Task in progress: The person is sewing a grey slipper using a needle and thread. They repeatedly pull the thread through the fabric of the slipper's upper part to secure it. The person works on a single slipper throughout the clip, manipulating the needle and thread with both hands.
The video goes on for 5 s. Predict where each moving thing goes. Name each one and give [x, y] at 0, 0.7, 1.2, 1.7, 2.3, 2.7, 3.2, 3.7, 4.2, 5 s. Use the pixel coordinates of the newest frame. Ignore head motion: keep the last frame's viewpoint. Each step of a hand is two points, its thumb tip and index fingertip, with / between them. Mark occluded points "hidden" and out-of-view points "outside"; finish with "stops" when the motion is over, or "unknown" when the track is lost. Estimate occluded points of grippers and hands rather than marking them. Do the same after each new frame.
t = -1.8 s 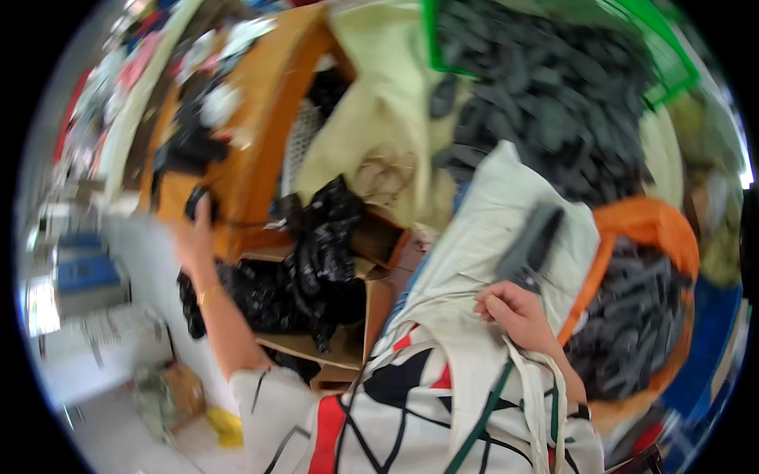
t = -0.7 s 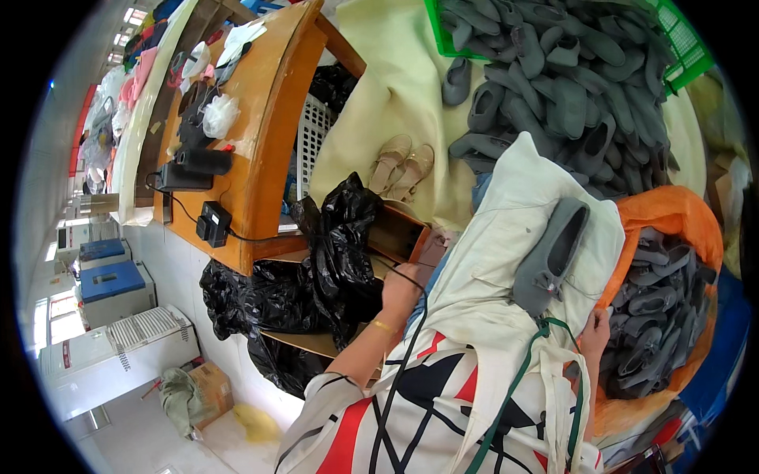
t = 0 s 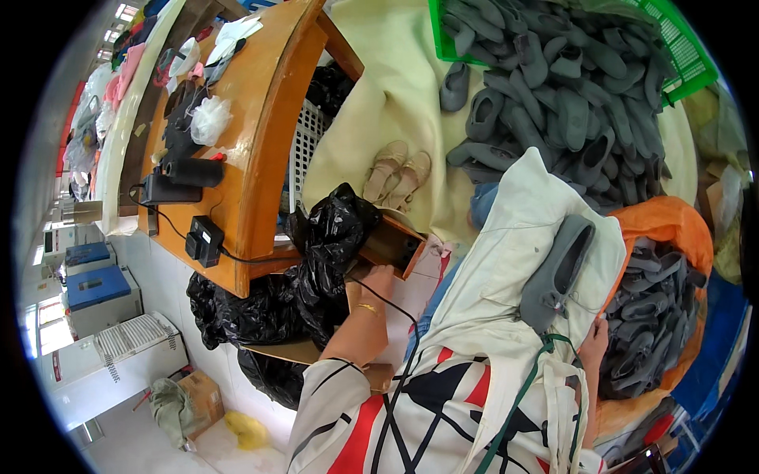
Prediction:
grey slipper with bow: [557, 273] [557, 273] [557, 273] [557, 273] [557, 273] [557, 273] [557, 273] [540, 228] [529, 229] [523, 232]
sewing needle with thread: hidden hidden hidden hidden [569, 298] [571, 296] [568, 288] [565, 277] [546, 256] [652, 349]
left hand: [395, 278]/[388, 272] [390, 254]/[399, 258] [444, 265]/[442, 277] [435, 221]/[436, 231] [427, 309]/[464, 224] [157, 422]/[111, 440] unknown
right hand: [593, 324]/[593, 324] [573, 345]/[571, 341] [522, 314]/[518, 313] [528, 309]/[524, 308] [567, 301]/[562, 298] [568, 305]/[563, 304] [567, 299]/[563, 296] [568, 284]/[569, 277] [545, 274]/[546, 270] [658, 358]/[659, 352]

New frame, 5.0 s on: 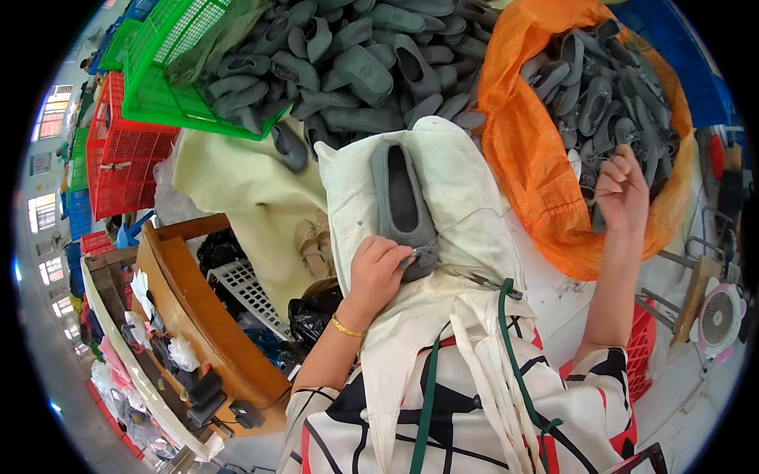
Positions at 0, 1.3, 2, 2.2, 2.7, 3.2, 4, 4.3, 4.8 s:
sewing needle with thread: [614, 154] [417, 259] [412, 258] [410, 257] [404, 251] [393, 249] [596, 43] [522, 138] [416, 257]
right hand: [629, 154]/[624, 149] [429, 261]/[424, 256] [425, 257]/[420, 252] [422, 256]/[418, 252] [411, 248]/[411, 240] [398, 246]/[402, 244] [638, 44]/[643, 71] [639, 64]/[634, 60] [428, 260]/[425, 254]

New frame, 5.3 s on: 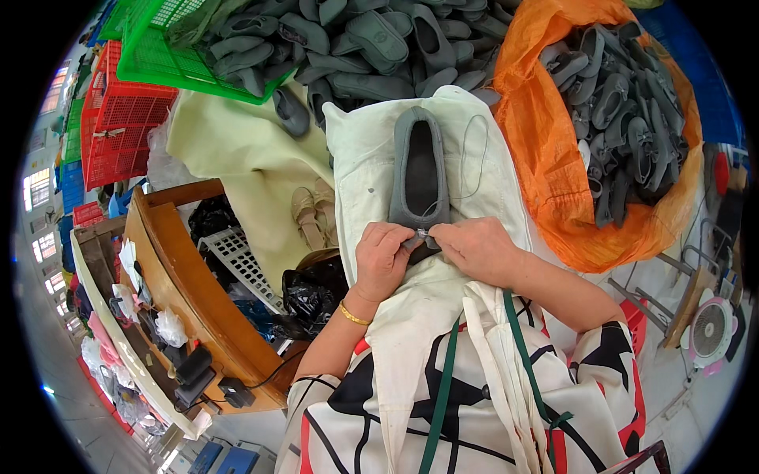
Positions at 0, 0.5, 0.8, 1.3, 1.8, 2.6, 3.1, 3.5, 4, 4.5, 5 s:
grey slipper with bow: [419, 178] [418, 179] [418, 178] [418, 178] [418, 168] [421, 181] [415, 180] [410, 176] [413, 183] [385, 164] [396, 202]
sewing needle with thread: [427, 233] [423, 233] [422, 231] [417, 229] [388, 207] [406, 209] [417, 210] [408, 186] [422, 168] [503, 145] [507, 169]
left hand: [414, 241]/[411, 235] [410, 242]/[411, 235] [408, 244]/[410, 235] [412, 250]/[415, 239] [412, 247]/[418, 238] [411, 241]/[413, 232] [409, 242]/[410, 231] [410, 240]/[409, 232] [421, 254]/[392, 246] [326, 207]/[311, 192] [336, 147]/[333, 143]
right hand: [445, 247]/[449, 243] [442, 247]/[441, 241] [436, 243]/[437, 237] [424, 229]/[425, 223] [395, 209]/[403, 205] [682, 93]/[684, 87] [439, 223]/[437, 221] [420, 198]/[425, 197] [422, 183]/[433, 184] [504, 150]/[515, 157] [510, 175]/[515, 173]

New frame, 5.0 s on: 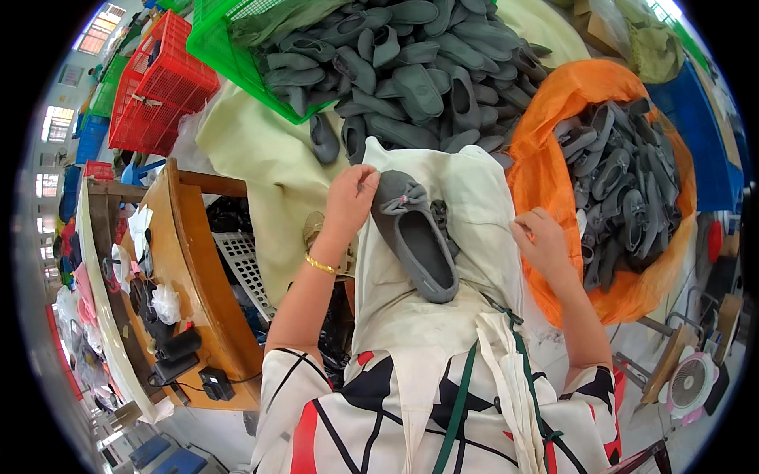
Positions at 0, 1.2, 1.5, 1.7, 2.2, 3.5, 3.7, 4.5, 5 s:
grey slipper with bow: [415, 236] [411, 242] [414, 237] [414, 237] [348, 207] [387, 216] [409, 216] [436, 217] [435, 228]
sewing needle with thread: [512, 222] [410, 208] [424, 183] [434, 165] [502, 239] [595, 211] [615, 221] [648, 239] [659, 251]
left hand: [376, 177]/[372, 174] [398, 225]/[391, 223] [391, 204]/[390, 214] [389, 201]/[386, 211] [326, 203]/[326, 212] [349, 197]/[358, 200] [369, 193]/[379, 194] [430, 190]/[423, 181] [556, 230]/[560, 225]
right hand: [514, 227]/[518, 226] [409, 231]/[419, 225] [438, 207]/[452, 207] [448, 153]/[443, 173] [526, 208]/[524, 239] [605, 214]/[600, 205] [621, 234]/[618, 215] [663, 253]/[651, 238] [683, 252]/[665, 249]

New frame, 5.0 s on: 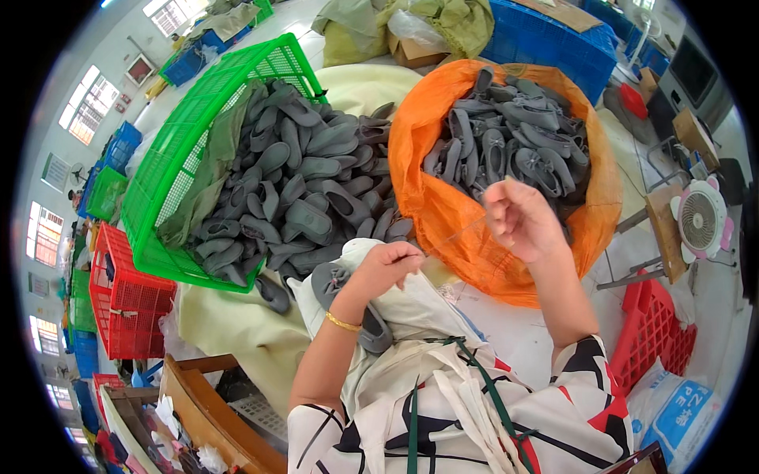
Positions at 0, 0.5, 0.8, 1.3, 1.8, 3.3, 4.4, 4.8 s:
sewing needle with thread: [486, 204] [512, 179] [514, 177] [437, 209] [508, 199] [397, 251] [408, 250] [347, 294]
left hand: [417, 259]/[422, 253] [341, 267]/[345, 273] [340, 271]/[340, 271] [409, 248]/[414, 243] [334, 266]/[337, 272] [332, 292]/[330, 289] [342, 283]/[330, 290] [322, 291]/[325, 295]
right hand: [512, 178]/[492, 196] [523, 174]/[516, 180] [526, 172]/[520, 182] [461, 199]/[450, 216] [538, 191]/[531, 193] [401, 252]/[406, 250] [414, 258]/[410, 249] [353, 295]/[354, 290]

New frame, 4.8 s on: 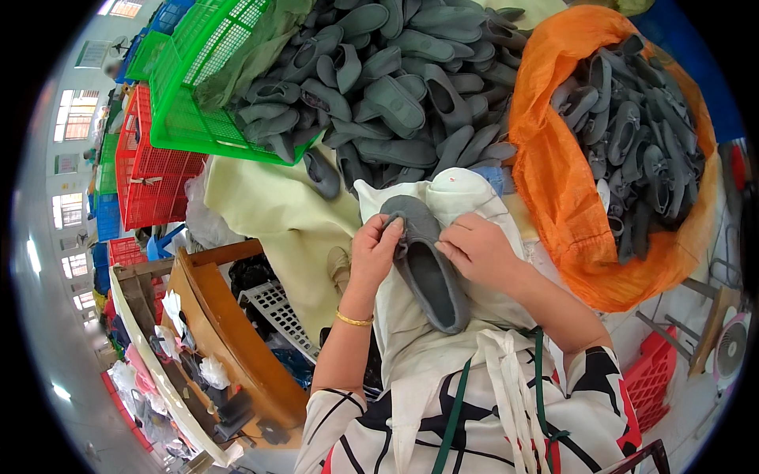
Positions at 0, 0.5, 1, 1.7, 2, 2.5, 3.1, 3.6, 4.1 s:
sewing needle with thread: [435, 244] [429, 271] [452, 265] [418, 247] [416, 244] [405, 242] [404, 237] [402, 237] [401, 223]
left hand: [398, 221]/[401, 226] [401, 220]/[400, 232] [402, 222]/[401, 231] [399, 233]/[399, 232] [399, 234]/[400, 231] [388, 238]/[394, 237] [389, 238]/[395, 238] [386, 235]/[394, 234] [393, 234]/[400, 234]
right hand: [443, 248]/[447, 242] [446, 289]/[443, 284] [462, 275]/[461, 267] [427, 249]/[428, 249] [429, 250]/[428, 249] [414, 243]/[412, 240] [419, 241]/[417, 239] [413, 239]/[413, 236] [411, 223]/[409, 219]

